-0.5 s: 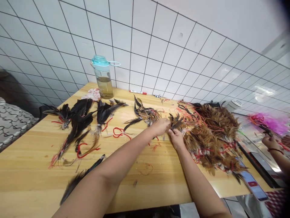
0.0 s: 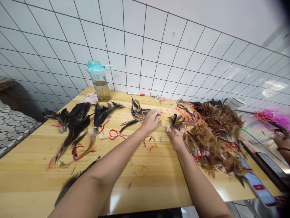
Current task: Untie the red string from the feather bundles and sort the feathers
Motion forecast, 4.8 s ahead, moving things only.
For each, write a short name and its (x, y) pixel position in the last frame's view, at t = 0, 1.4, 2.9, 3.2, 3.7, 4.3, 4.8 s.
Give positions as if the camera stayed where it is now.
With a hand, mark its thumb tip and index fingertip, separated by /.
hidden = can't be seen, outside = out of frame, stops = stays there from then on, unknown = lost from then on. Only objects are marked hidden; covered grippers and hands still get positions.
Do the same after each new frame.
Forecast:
brown and black feather bunch: hidden (172, 123) (169, 123) (168, 123) (167, 124) stops
left hand: (160, 117)/(162, 117) (162, 122)/(163, 121) (130, 96)/(128, 97) (149, 121)/(150, 121) (159, 127)/(159, 129) (160, 128)/(162, 129) (149, 118)/(149, 117)

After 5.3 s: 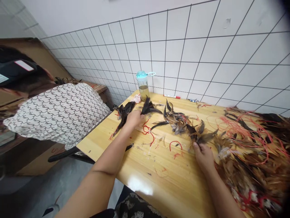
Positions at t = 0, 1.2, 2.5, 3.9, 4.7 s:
brown and black feather bunch: (200, 135) (199, 134) (200, 135) (194, 136) (193, 132)
black feather bundle: (147, 108) (141, 110) (137, 114) stops
left hand: (142, 116)/(140, 115) (143, 112)/(143, 111) (196, 140)/(189, 138) (193, 144)/(188, 145) (194, 145)/(190, 143)

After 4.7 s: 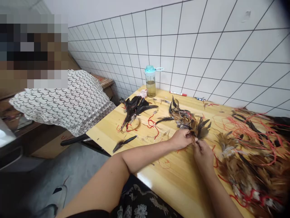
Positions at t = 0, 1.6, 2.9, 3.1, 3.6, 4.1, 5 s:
brown and black feather bunch: (198, 129) (202, 132) (205, 134) (203, 134) (196, 137) (198, 138) (184, 121)
short red string: (157, 131) (156, 126) (150, 119) (144, 107) (136, 95) (166, 135) (175, 136)
left hand: (199, 141)/(195, 139) (152, 120)/(153, 121) (144, 116)/(143, 117) (142, 106)/(140, 107) (139, 100)/(136, 101) (161, 130)/(161, 131) (175, 132)/(175, 134)
right hand: (193, 142)/(192, 144) (198, 141)/(198, 144) (200, 142)/(199, 148) (198, 143)/(197, 148) (192, 147)/(187, 144) (193, 151)/(188, 143) (182, 127)/(182, 131)

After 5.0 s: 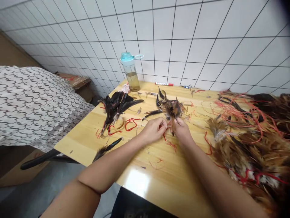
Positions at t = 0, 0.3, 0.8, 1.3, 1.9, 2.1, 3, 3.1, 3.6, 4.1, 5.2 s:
brown and black feather bunch: (174, 111) (171, 112) (167, 116) (155, 134) (167, 117) (164, 117) (163, 115) stops
short red string: (166, 130) (167, 127) (170, 126) (161, 126) (167, 126) (168, 127) (162, 124) (165, 123) (166, 126) (161, 128) (162, 127)
left hand: (165, 126)/(166, 128) (162, 129)/(164, 130) (166, 131)/(167, 133) (159, 121)/(160, 123) (167, 130)/(165, 131) (166, 129)/(166, 131) (163, 124)/(162, 127) (164, 124)/(163, 127) (164, 124)/(163, 126) (165, 123)/(161, 122) (163, 124)/(164, 125)
right hand: (172, 118)/(173, 123) (174, 122)/(172, 126) (174, 125)/(171, 126) (166, 132)/(162, 132) (173, 124)/(169, 127) (171, 127)/(169, 127) (164, 127)/(167, 131) (165, 126)/(168, 130) (163, 130)/(165, 130) (161, 132)/(165, 133) (162, 130)/(166, 133)

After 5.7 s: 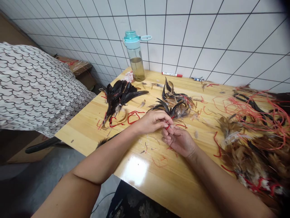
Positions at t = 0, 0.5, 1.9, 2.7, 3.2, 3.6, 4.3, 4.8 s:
brown and black feather bunch: (170, 111) (170, 111) (174, 113) (172, 111) (172, 111) (173, 112) (175, 114) (175, 113)
short red string: (169, 127) (170, 127) (169, 121) (168, 121) (169, 121) (170, 121) (172, 124) (170, 123)
left hand: (169, 124)/(172, 126) (171, 125)/(171, 126) (172, 124)/(167, 123) (167, 122)/(166, 119) (170, 121)/(170, 120) (167, 122)/(167, 120) (168, 125)/(172, 125) (168, 121)/(170, 123)
right hand: (168, 128)/(172, 133) (167, 125)/(169, 135) (169, 124)/(170, 136) (168, 121)/(171, 133) (170, 119)/(169, 128) (173, 121)/(174, 121) (172, 125)/(169, 127) (172, 123)/(170, 124)

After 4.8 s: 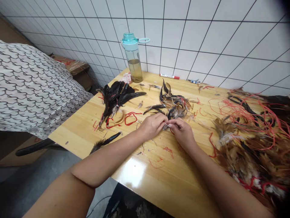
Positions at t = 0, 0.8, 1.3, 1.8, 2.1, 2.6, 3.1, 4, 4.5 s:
right hand: (169, 124)/(167, 125) (169, 126)/(169, 126) (170, 125)/(168, 125) (174, 126)/(171, 125) (174, 123)/(172, 123) (177, 122)/(174, 123) (172, 125)/(170, 121) (170, 126)/(170, 129) (173, 128)/(170, 130)

